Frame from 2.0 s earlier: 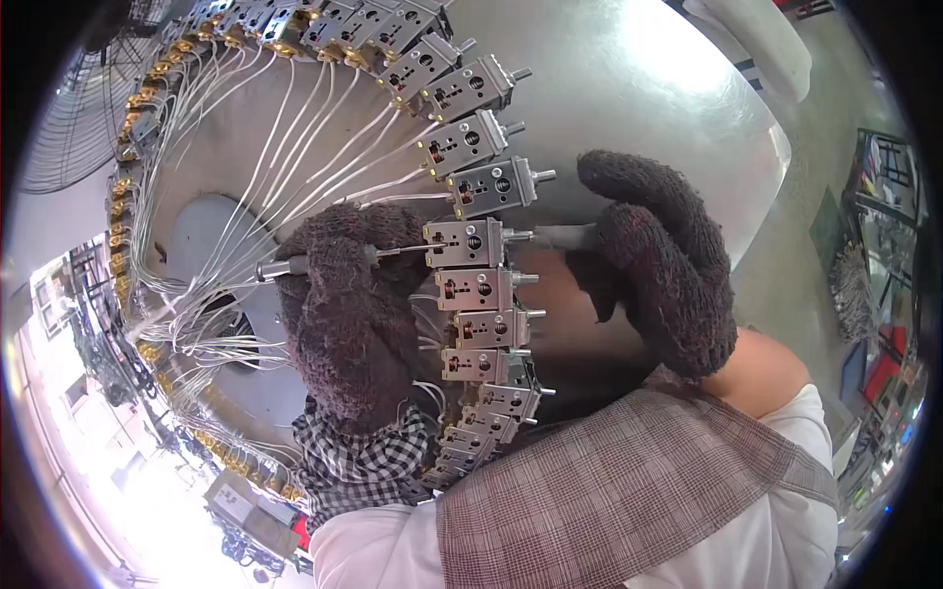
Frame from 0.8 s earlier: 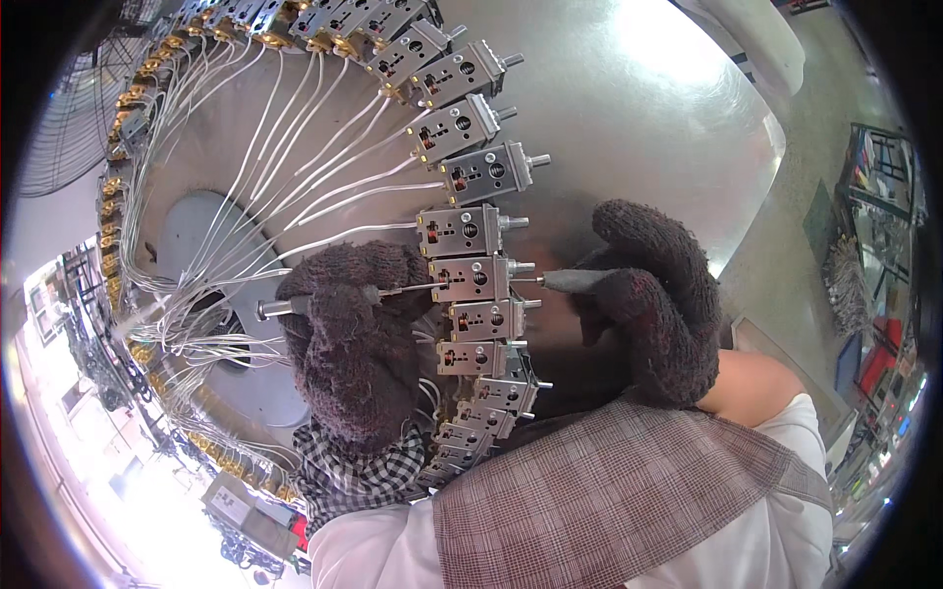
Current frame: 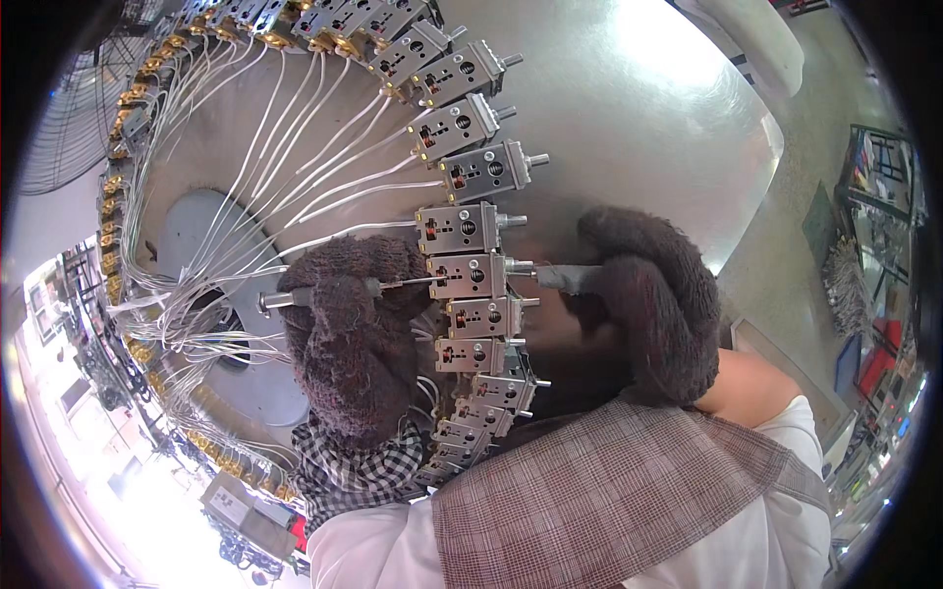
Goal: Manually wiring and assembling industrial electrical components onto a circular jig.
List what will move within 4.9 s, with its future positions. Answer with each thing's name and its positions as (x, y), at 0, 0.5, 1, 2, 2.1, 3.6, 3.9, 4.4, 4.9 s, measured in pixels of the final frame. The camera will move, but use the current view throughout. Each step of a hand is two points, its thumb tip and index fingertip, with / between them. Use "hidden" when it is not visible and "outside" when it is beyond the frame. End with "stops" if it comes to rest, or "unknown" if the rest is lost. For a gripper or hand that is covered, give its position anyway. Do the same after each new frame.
slim screwdriver with metal end cap: (305, 296) (306, 294) (304, 293) (303, 297) (304, 296) (322, 336) (324, 335) (329, 337) (331, 345)
screwdriver with gray taped handle: (572, 277) (572, 277) (573, 276) (567, 275) (568, 274) (570, 319) (574, 315) stops
left hand: (310, 295)/(340, 255) (312, 291)/(339, 251) (312, 294)/(337, 258) (322, 300)/(348, 249) (322, 297)/(347, 248) (326, 340)/(363, 298) (336, 340)/(377, 297) (334, 346)/(365, 296) (340, 355)/(362, 303)
right hand: (607, 289)/(592, 232) (613, 283)/(600, 233) (617, 291)/(613, 237) (623, 255)/(591, 212) (621, 261)/(592, 213) (609, 324)/(595, 274) (609, 328)/(602, 284) (596, 335)/(586, 294) (617, 304)/(589, 269)

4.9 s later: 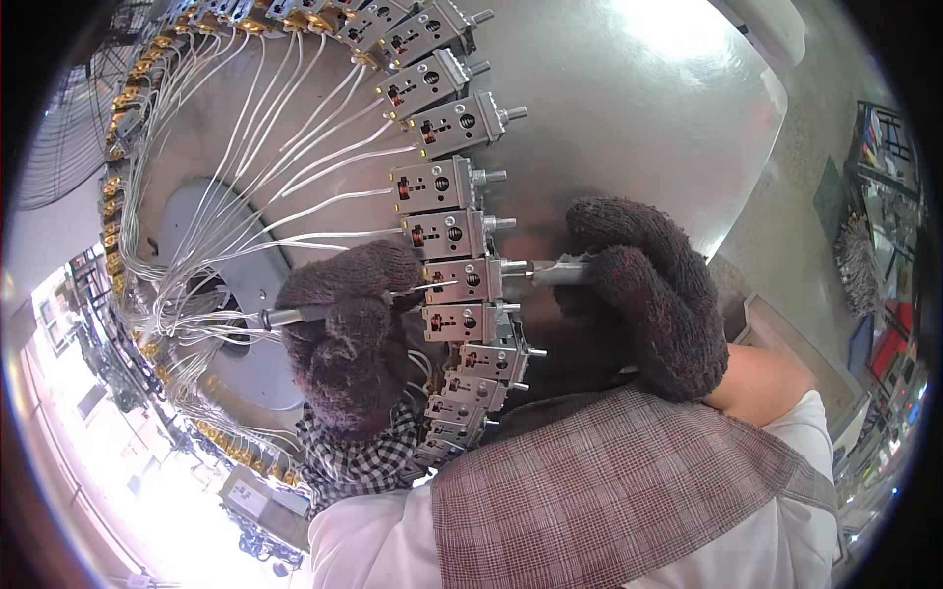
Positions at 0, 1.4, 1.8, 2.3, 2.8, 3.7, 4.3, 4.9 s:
left hand: (316, 322)/(340, 269) (321, 314)/(322, 267) (317, 320)/(329, 265) (314, 328)/(327, 260) (341, 326)/(337, 256) (331, 309)/(344, 261) (330, 311)/(337, 264) (342, 312)/(338, 265)
right hand: (611, 262)/(580, 227) (609, 268)/(581, 225) (603, 287)/(597, 217) (610, 271)/(587, 214) (602, 287)/(573, 246) (619, 267)/(591, 213) (607, 251)/(573, 232) (617, 259)/(577, 233)

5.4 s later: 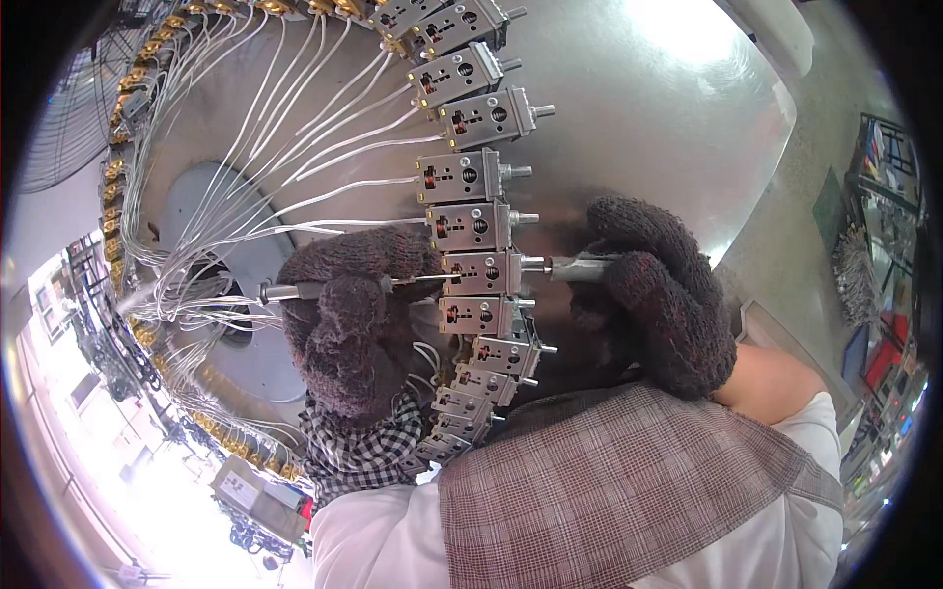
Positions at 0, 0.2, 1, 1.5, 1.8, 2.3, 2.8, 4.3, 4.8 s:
slim screwdriver with metal end cap: (311, 290) (312, 289) (313, 288) (315, 274) (295, 221) outside (84, 317) (272, 243) (274, 198)
screwdriver with gray taped handle: (582, 268) (581, 269) (584, 272) (523, 225) (492, 129) outside outside outside outside
ring of wired metal thermostats: (283, 205) (283, 205) (283, 205) (283, 205) (238, 225) (223, 104) (212, 107) (229, 122) (233, 109)
left hand: (336, 303)/(350, 254) (334, 296)/(349, 252) (342, 297)/(358, 252) (333, 278)/(345, 240) (328, 205)/(350, 180) outside (109, 296)/(107, 267) (311, 215)/(288, 210) (272, 187)/(309, 179)
right hand: (633, 259)/(599, 219) (629, 254)/(594, 225) (628, 267)/(597, 229) (595, 209)/(548, 173) (537, 104)/(488, 108) outside outside outside outside

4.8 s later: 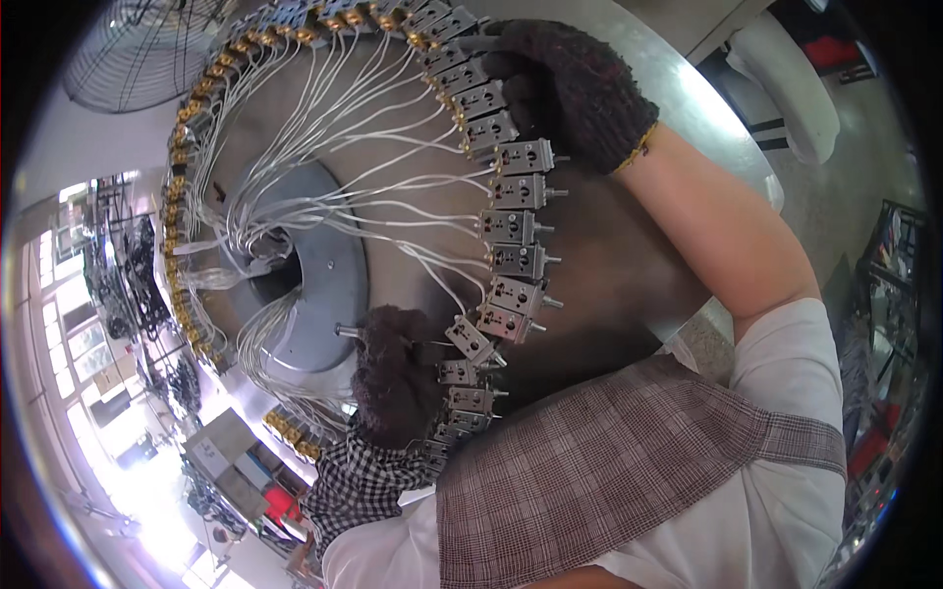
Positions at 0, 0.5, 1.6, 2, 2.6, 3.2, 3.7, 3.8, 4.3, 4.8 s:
slim screwdriver with metal end cap: (376, 336) (339, 257) (359, 145) (359, 164) (359, 163) (369, 159) (369, 153) (368, 155) (371, 156) (379, 157)
screwdriver with gray taped handle: (479, 43) (480, 38) (573, 102) (564, 115) (559, 106) (560, 116) (568, 111) stops
ring of wired metal thermostats: (336, 214) (333, 207) (343, 176) stops
left hand: (377, 333)/(398, 323) (317, 262)/(339, 211) (377, 126)/(389, 104) (377, 147)/(391, 125) (380, 145)/(394, 126) (395, 139)/(399, 119) (388, 130)/(401, 114) (383, 132)/(401, 117) (388, 132)/(405, 117) (395, 133)/(407, 120)
right hand: (521, 33)/(497, 43) (518, 30)/(491, 48) (607, 78)/(587, 82) (598, 92)/(578, 95) (591, 70)/(567, 66) (581, 73)/(566, 91) (585, 80)/(569, 83) (584, 72)/(569, 77) (587, 68)/(572, 73) (583, 72)/(577, 85)

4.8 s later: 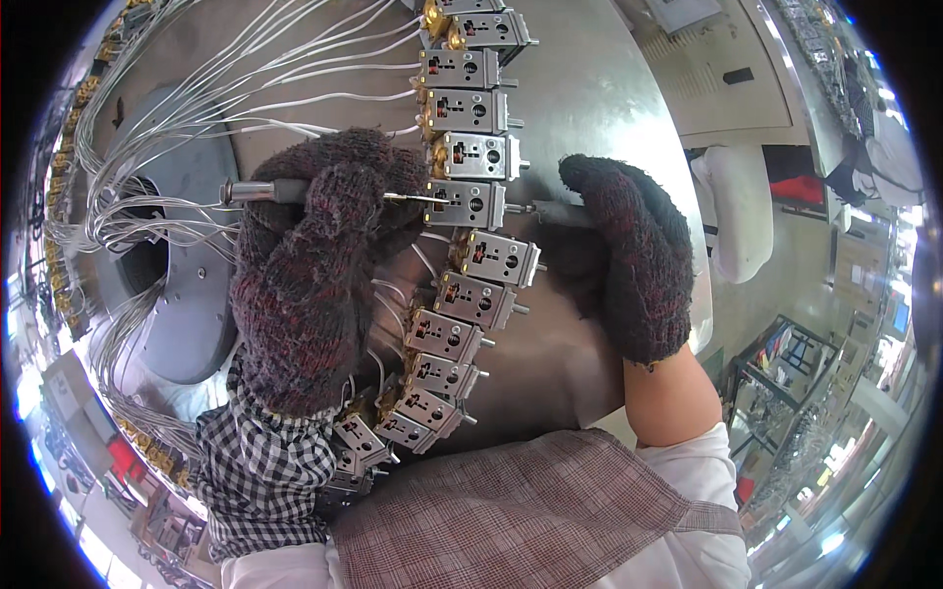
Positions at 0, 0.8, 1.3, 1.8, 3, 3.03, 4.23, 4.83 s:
slim screwdriver with metal end cap: (293, 191) (288, 187) (322, 228) (324, 224) (336, 217) (335, 216) (349, 220) (339, 216)
screwdriver with gray taped handle: (561, 214) (564, 213) (593, 283) (583, 280) (595, 282) (592, 279) (571, 274) (580, 274)
left hand: (332, 168)/(353, 140) (324, 170)/(355, 137) (359, 217)/(401, 187) (347, 214)/(406, 184) (385, 209)/(407, 188) (382, 210)/(405, 189) (377, 216)/(436, 196) (382, 196)/(434, 187)
right hand: (603, 183)/(575, 180) (615, 199)/(590, 168) (642, 282)/(629, 239) (631, 279)/(616, 238) (639, 283)/(605, 261) (639, 283)/(604, 260) (617, 263)/(598, 233) (634, 262)/(603, 238)

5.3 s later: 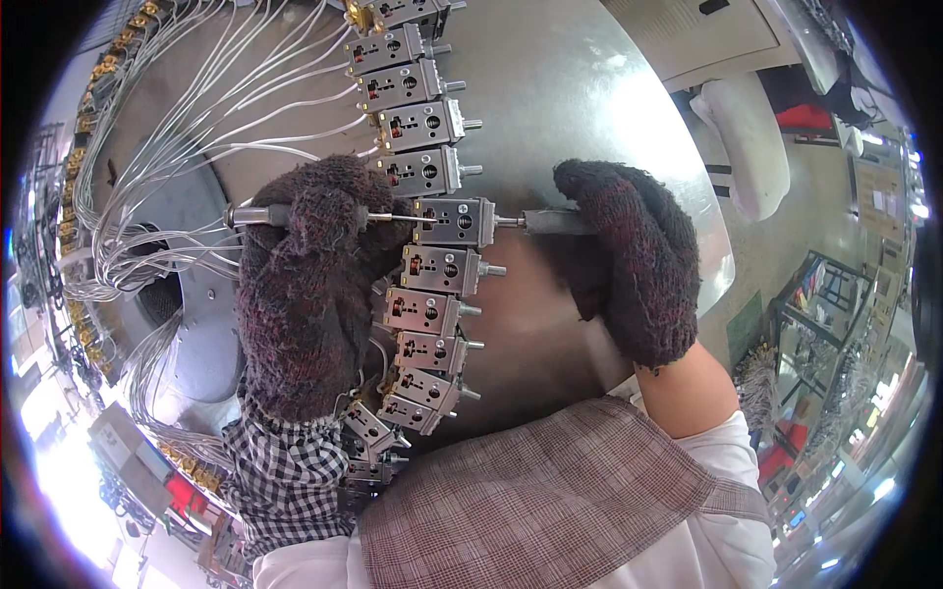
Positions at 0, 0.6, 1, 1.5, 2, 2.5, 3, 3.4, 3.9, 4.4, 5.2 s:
slim screwdriver with metal end cap: (284, 215) (285, 219) (283, 219) (285, 218) (288, 215) (282, 220) (280, 220) (274, 219) (276, 233) (291, 274) (292, 255)
screwdriver with gray taped handle: (556, 222) (557, 219) (559, 220) (553, 222) (550, 224) (548, 227) (549, 227) (544, 227) (563, 233) (545, 279) (535, 284)
left hand: (322, 192)/(365, 177) (331, 201)/(372, 186) (319, 206)/(358, 177) (321, 209)/(355, 177) (296, 215)/(334, 164) (299, 221)/(324, 164) (302, 214)/(315, 166) (305, 218)/(310, 162) (293, 233)/(319, 184) (305, 284)/(339, 225) (310, 270)/(328, 211)
right hand: (610, 180)/(576, 165) (599, 198)/(566, 186) (618, 200)/(589, 163) (603, 184)/(568, 180) (617, 197)/(579, 173) (618, 206)/(581, 175) (605, 210)/(577, 169) (605, 201)/(571, 181) (620, 223)/(595, 180) (593, 277)/(587, 224) (580, 290)/(595, 225)

